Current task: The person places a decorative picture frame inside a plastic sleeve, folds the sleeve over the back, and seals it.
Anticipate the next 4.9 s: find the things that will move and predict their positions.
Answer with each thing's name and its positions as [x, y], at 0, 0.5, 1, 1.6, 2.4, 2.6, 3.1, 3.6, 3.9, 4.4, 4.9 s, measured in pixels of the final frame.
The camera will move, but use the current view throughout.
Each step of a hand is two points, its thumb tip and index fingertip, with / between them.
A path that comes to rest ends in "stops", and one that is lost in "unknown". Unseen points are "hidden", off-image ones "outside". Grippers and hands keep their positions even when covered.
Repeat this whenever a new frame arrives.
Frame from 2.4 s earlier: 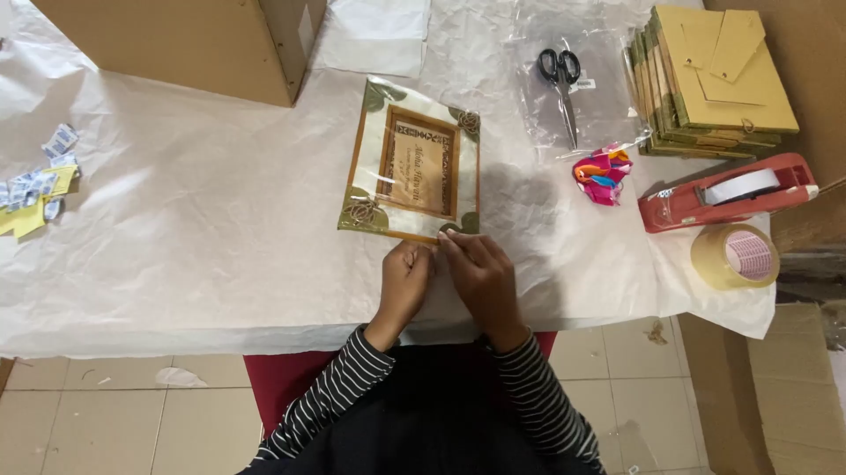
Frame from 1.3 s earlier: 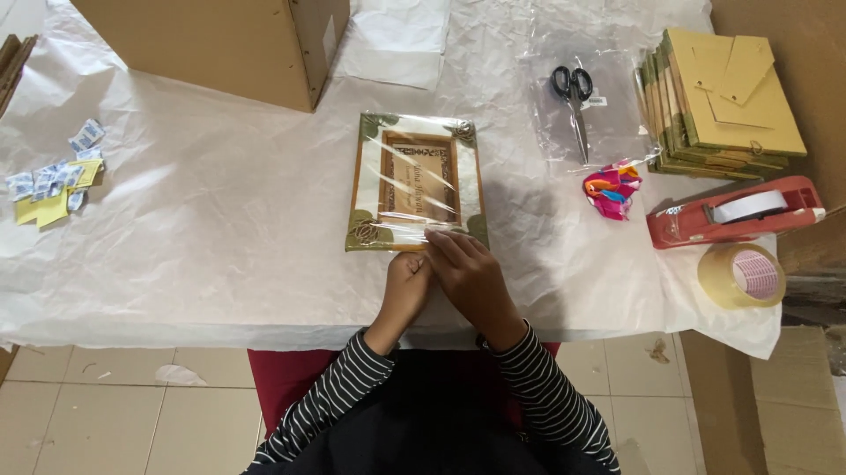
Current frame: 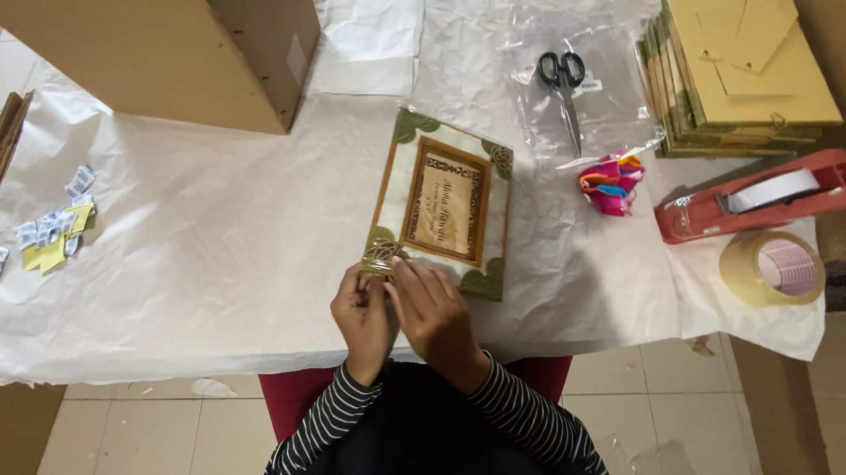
decorative picture frame in clear plastic sleeve: [442, 203] [442, 203] [445, 197] [443, 200] [442, 191] [445, 197] [443, 194] [448, 189] [447, 189] [451, 191] [438, 228]
left hand: [377, 273]/[385, 267] [380, 269]/[397, 287] [388, 265]/[397, 293] [397, 266]/[397, 294] [381, 256]/[399, 273] [385, 260]/[398, 283] [394, 261]/[401, 284] [400, 260]/[407, 276] [402, 258]/[402, 274] [408, 249]/[421, 245] [395, 287]/[414, 298]
right hand: [385, 284]/[392, 272] [395, 275]/[403, 269] [402, 267]/[410, 266] [393, 268]/[398, 267] [398, 264]/[405, 258] [394, 264]/[402, 258] [393, 260]/[406, 263] [407, 256]/[413, 255] [410, 256]/[411, 254] [408, 256]/[407, 253] [392, 293]/[392, 291]

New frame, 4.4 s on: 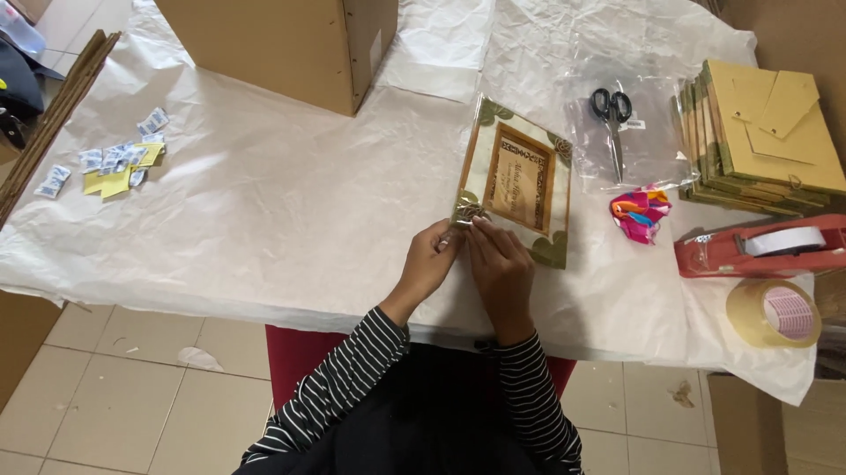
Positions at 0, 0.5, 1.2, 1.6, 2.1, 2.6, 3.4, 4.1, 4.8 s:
decorative picture frame in clear plastic sleeve: [517, 181] [502, 210] [499, 201] [500, 202] [504, 200] [508, 197] [510, 205] [515, 193] [507, 200]
left hand: [464, 228]/[475, 227] [448, 260]/[464, 272] [443, 252]/[456, 265] [444, 251]/[456, 268] [446, 254]/[453, 266] [440, 253]/[446, 270] [467, 261]/[468, 263] [463, 257]/[470, 270] [460, 260]/[470, 262]
right hand: [467, 233]/[467, 229] [451, 262]/[452, 259] [450, 249]/[446, 248] [450, 249]/[448, 247] [448, 254]/[449, 252] [451, 254]/[446, 252] [470, 268]/[473, 253] [477, 249]/[470, 246] [491, 264]/[488, 259]

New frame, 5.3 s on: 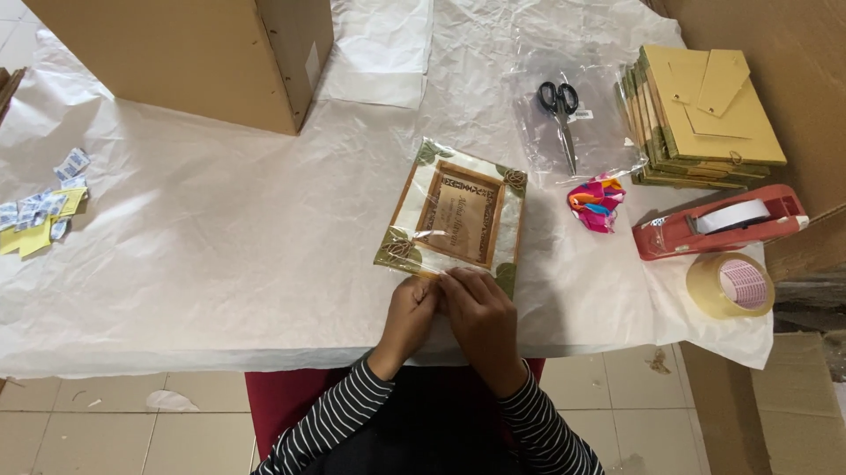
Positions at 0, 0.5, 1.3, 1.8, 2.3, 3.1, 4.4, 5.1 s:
decorative picture frame in clear plastic sleeve: [456, 216] [456, 209] [458, 213] [458, 213] [461, 210] [474, 207] [478, 201] [469, 202]
left hand: [439, 286]/[446, 298] [435, 275]/[441, 291] [451, 287]/[459, 288] [444, 284]/[455, 279] [448, 282]/[457, 281] [455, 276]/[458, 285] [527, 276]/[521, 276] [515, 288]/[529, 275]
right hand: [445, 281]/[439, 278] [438, 273]/[432, 272] [451, 285]/[446, 276] [451, 284]/[444, 279] [480, 293]/[469, 280] [509, 288]/[517, 277] [525, 289]/[527, 293] [516, 290]/[520, 306]

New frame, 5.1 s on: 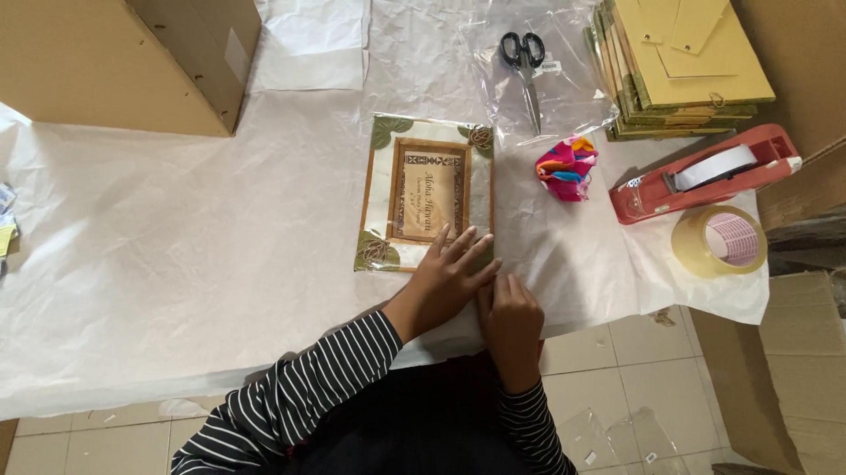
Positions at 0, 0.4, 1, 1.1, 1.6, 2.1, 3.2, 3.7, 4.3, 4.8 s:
left hand: [485, 280]/[498, 265] [485, 276]/[498, 265] [481, 277]/[495, 264] [483, 276]/[496, 263] [478, 276]/[495, 266] [350, 283]/[337, 246] [352, 278]/[355, 270] [358, 275]/[359, 275] [366, 272]/[364, 268] [367, 265]/[366, 272]
right hand: [487, 281]/[493, 297] [485, 280]/[493, 299] [490, 282]/[492, 289] [488, 281]/[491, 289] [486, 281]/[492, 291] [455, 290]/[475, 267] [367, 280]/[383, 250] [367, 278]/[377, 246] [373, 276]/[379, 245] [380, 269]/[379, 242]

